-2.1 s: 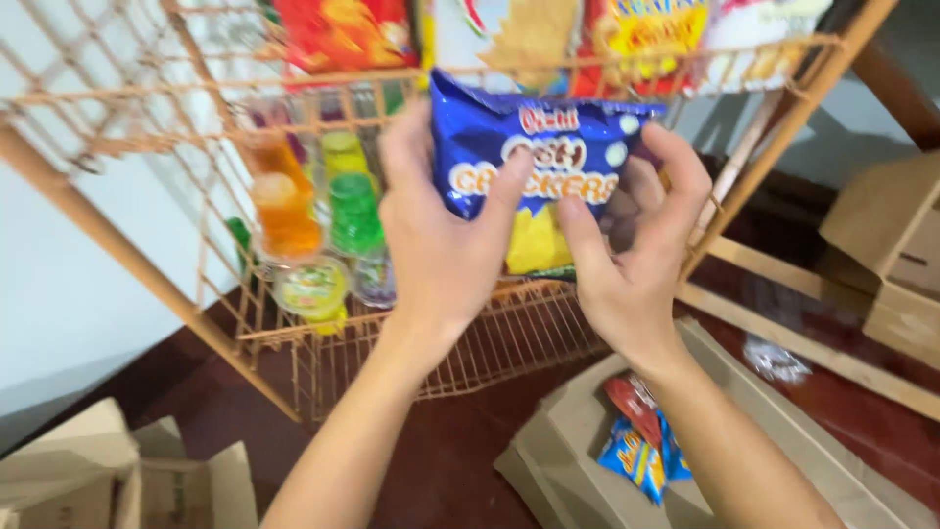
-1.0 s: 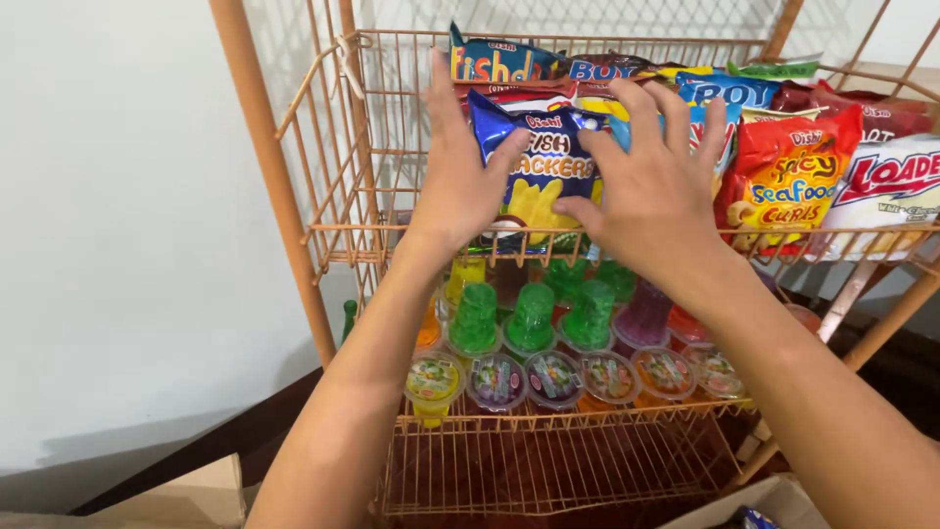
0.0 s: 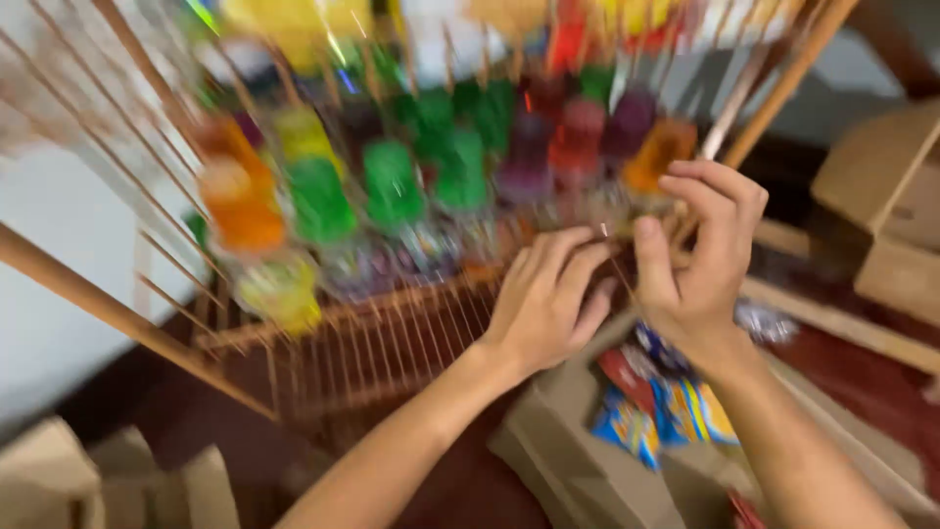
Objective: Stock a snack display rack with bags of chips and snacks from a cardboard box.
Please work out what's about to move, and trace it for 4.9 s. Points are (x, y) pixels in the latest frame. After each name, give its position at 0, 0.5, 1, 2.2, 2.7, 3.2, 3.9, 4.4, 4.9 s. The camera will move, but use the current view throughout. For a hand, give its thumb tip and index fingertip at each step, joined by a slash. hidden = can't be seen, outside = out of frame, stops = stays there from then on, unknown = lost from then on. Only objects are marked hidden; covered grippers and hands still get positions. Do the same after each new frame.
red Marty's Cracklin' bag: (746, 511) (746, 511) (746, 511) (683, 357) (317, 173) outside outside outside outside
left hand: (603, 277)/(601, 237) (710, 418)/(706, 396) outside/(685, 526) (632, 304)/(639, 288) (254, 97)/(291, 102) unknown
right hand: (641, 216)/(663, 188) (710, 421)/(702, 409) outside (703, 356)/(715, 328) (477, 205)/(543, 97) outside outside outside outside

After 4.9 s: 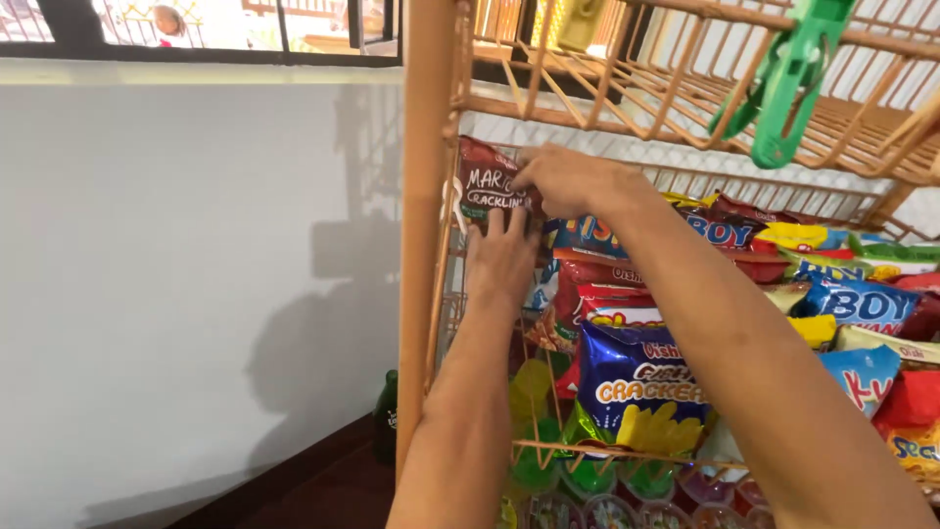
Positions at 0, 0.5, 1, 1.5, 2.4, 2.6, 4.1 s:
red Marty's Cracklin' bag: (495, 185) (493, 186) (494, 193) (491, 195) (503, 195) (505, 202) hidden
left hand: (528, 249)/(533, 218) (518, 250)/(520, 242) (492, 265)/(513, 202) (482, 266)/(505, 194) (504, 294)/(520, 210) (510, 286)/(516, 206) unknown
right hand: (550, 197)/(512, 185) (555, 209)/(521, 206) (556, 197)/(528, 202) (554, 199)/(525, 198) (564, 199)/(533, 198) (562, 198)/(533, 196) outside

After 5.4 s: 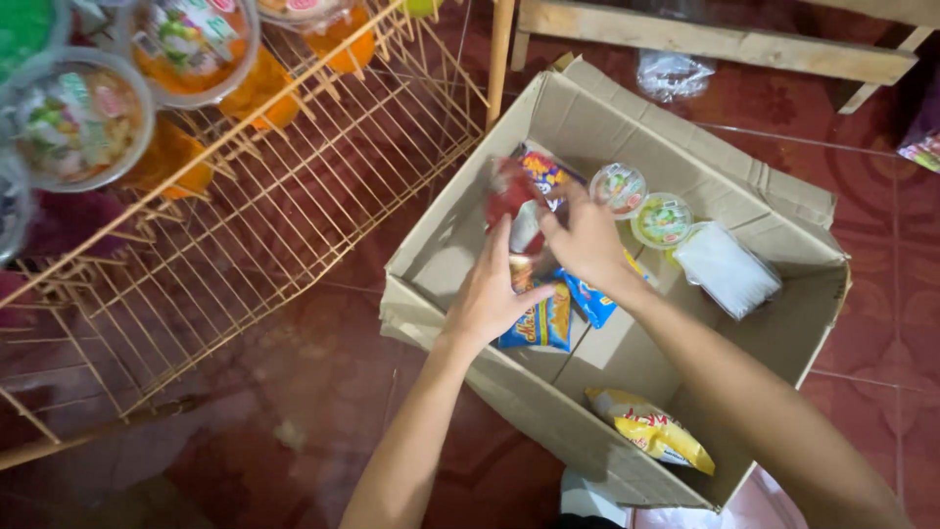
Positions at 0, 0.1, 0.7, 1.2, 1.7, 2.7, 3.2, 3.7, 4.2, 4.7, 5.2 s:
red Marty's Cracklin' bag: (517, 209) (524, 213) (331, 207) hidden hidden hidden hidden hidden hidden hidden hidden
left hand: (549, 290)/(498, 216) (551, 282)/(503, 214) (195, 154)/(253, 112) unknown
right hand: (541, 216)/(556, 194) (535, 217)/(544, 205) (366, 138)/(389, 49) unknown

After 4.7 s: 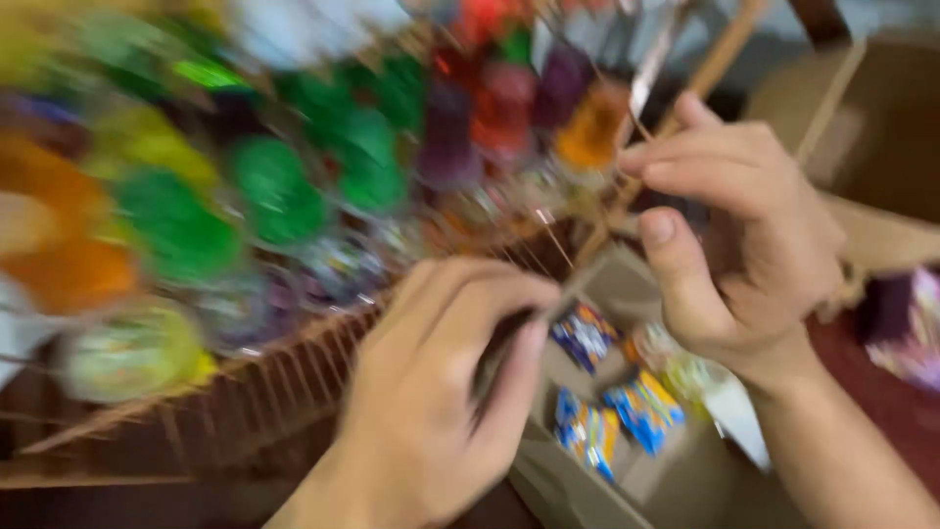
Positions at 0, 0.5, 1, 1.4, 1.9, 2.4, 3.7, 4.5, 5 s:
blue Fish Crackers bag: (224, 120) (224, 120) (224, 120) (224, 120) (224, 120) (224, 120) (224, 120) (195, 11) (211, 18)
blue Mr. Chips bag: (586, 431) (586, 431) (588, 475) (580, 425) (606, 413) hidden hidden hidden hidden
blue Mr. Chips bag: (645, 408) (645, 408) (650, 463) (656, 459) (648, 439) (599, 367) outside outside outside
left hand: (528, 324)/(534, 293) (602, 432)/(600, 412) (566, 493)/(571, 481) (560, 435)/(558, 406) (586, 431)/(603, 403) (576, 366)/(525, 293) unknown
right hand: (649, 198)/(660, 170) (653, 435)/(647, 427) (661, 460)/(641, 425) (662, 480)/(665, 444) (648, 455)/(642, 388) (600, 362)/(629, 290) outside outside outside

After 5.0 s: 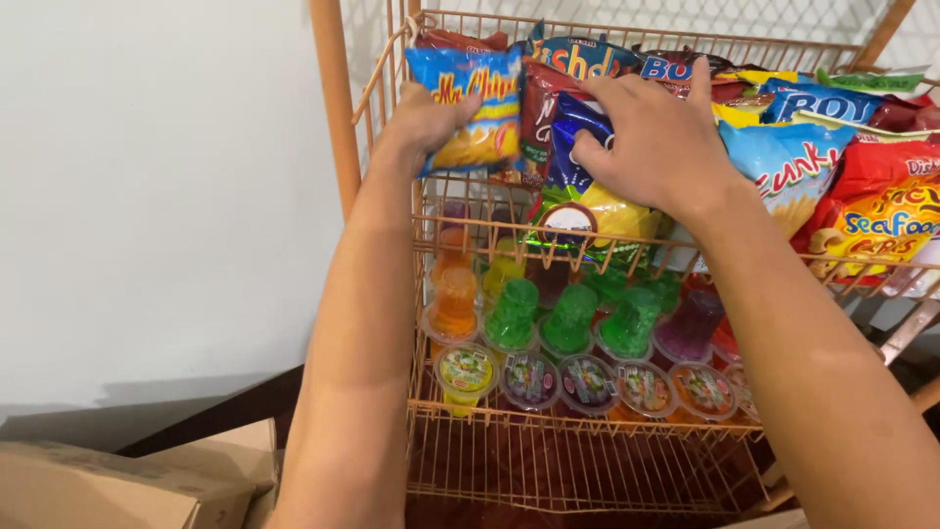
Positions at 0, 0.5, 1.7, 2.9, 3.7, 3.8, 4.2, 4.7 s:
blue Mr. Chips bag: (468, 107) (492, 122) hidden hidden hidden hidden hidden hidden
left hand: (476, 95)/(437, 91) (481, 113)/(471, 80) (718, 462)/(721, 429) outside outside outside outside outside
right hand: (582, 140)/(594, 80) (588, 127)/(614, 96) (795, 443)/(804, 426) outside outside outside outside outside

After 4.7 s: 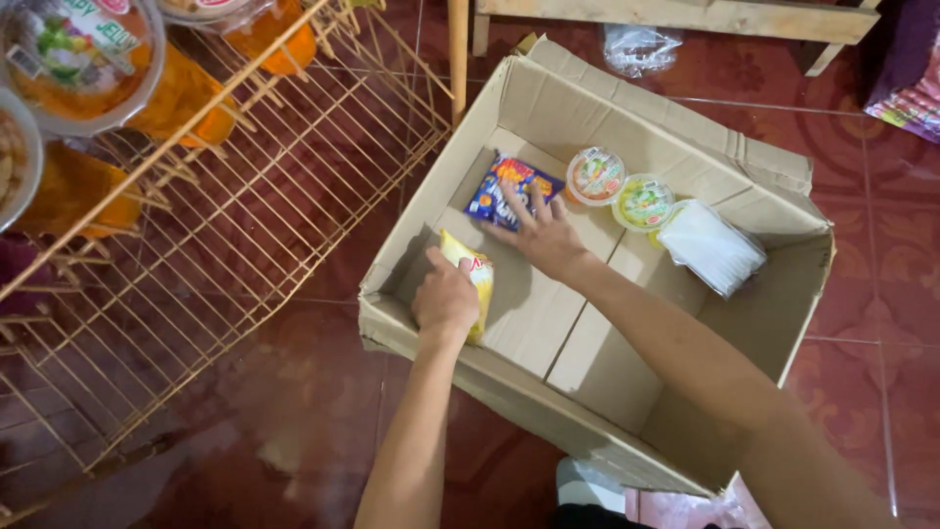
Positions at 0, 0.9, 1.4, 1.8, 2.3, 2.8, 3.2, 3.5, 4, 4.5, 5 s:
yellow Funky snack bag: (470, 282) (468, 215) (483, 128) (116, 113) hidden hidden hidden hidden hidden hidden hidden
dark blue Roller Coaster bag: (514, 194) (526, 244) (481, 237) (229, 332) hidden hidden hidden hidden hidden hidden hidden
left hand: (466, 259)/(436, 256) (502, 212)/(439, 187) (450, 223)/(368, 105) (87, 370)/(11, 142) unknown
right hand: (522, 235)/(485, 214) (546, 207)/(531, 199) (522, 262)/(541, 102) (242, 401)/outside unknown

